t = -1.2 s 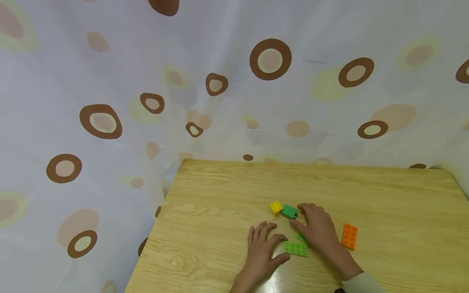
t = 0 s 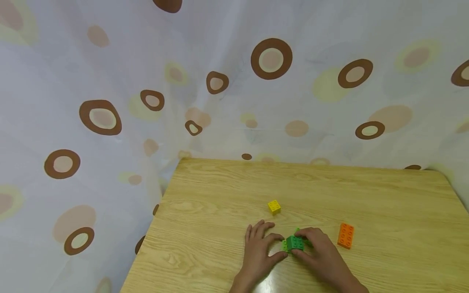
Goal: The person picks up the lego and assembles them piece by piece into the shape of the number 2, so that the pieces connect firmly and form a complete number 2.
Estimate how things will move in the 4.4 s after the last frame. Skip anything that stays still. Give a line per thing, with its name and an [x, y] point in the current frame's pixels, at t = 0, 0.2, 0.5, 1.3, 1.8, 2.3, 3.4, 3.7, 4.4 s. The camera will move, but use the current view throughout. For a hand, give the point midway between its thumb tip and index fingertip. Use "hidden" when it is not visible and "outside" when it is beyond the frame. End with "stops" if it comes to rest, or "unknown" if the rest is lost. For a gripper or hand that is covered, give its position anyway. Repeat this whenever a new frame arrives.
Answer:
right hand: [296, 238] [292, 237] [289, 238] [289, 240] [288, 241] [288, 242] [299, 230] [323, 220] [345, 221]

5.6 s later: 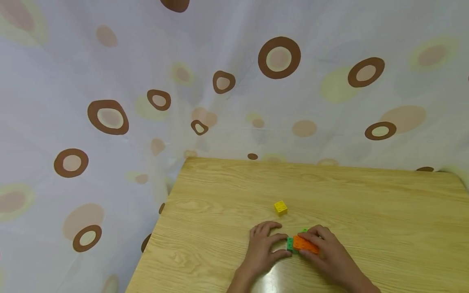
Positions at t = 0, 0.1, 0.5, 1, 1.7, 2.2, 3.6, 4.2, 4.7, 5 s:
orange rectangular lego brick: [306, 244] [305, 243] [300, 243] stops
right hand: [302, 240] [301, 240] [297, 238] stops

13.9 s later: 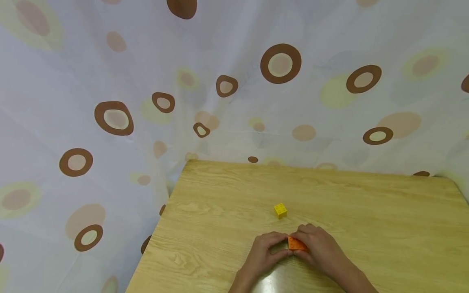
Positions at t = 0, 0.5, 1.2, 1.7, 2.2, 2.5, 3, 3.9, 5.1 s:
yellow square lego brick: [281, 210] [281, 210] [280, 210] [308, 218] [312, 237] [310, 241] stops
light green flat lego plate: hidden [315, 242] [315, 242] [315, 242] [315, 242] [315, 242] [315, 242] [315, 242] [313, 227]
right hand: [293, 242] [299, 231] [285, 207] [310, 216] [315, 235] [311, 238] [309, 236] [311, 238] [324, 230]

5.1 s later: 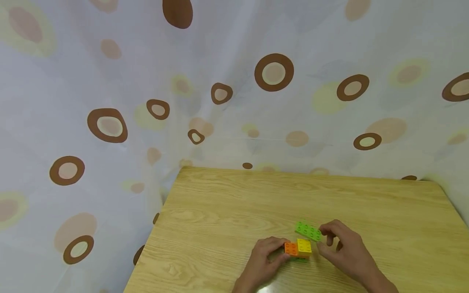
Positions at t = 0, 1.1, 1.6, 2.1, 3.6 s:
light green flat lego plate: [299, 260] [298, 260] [299, 260] hidden [301, 271]
light green flat lego plate: [309, 231] [298, 241] [299, 243] [299, 244] [301, 230]
right hand: [319, 234] [306, 241] [308, 243] [306, 243] [307, 228]

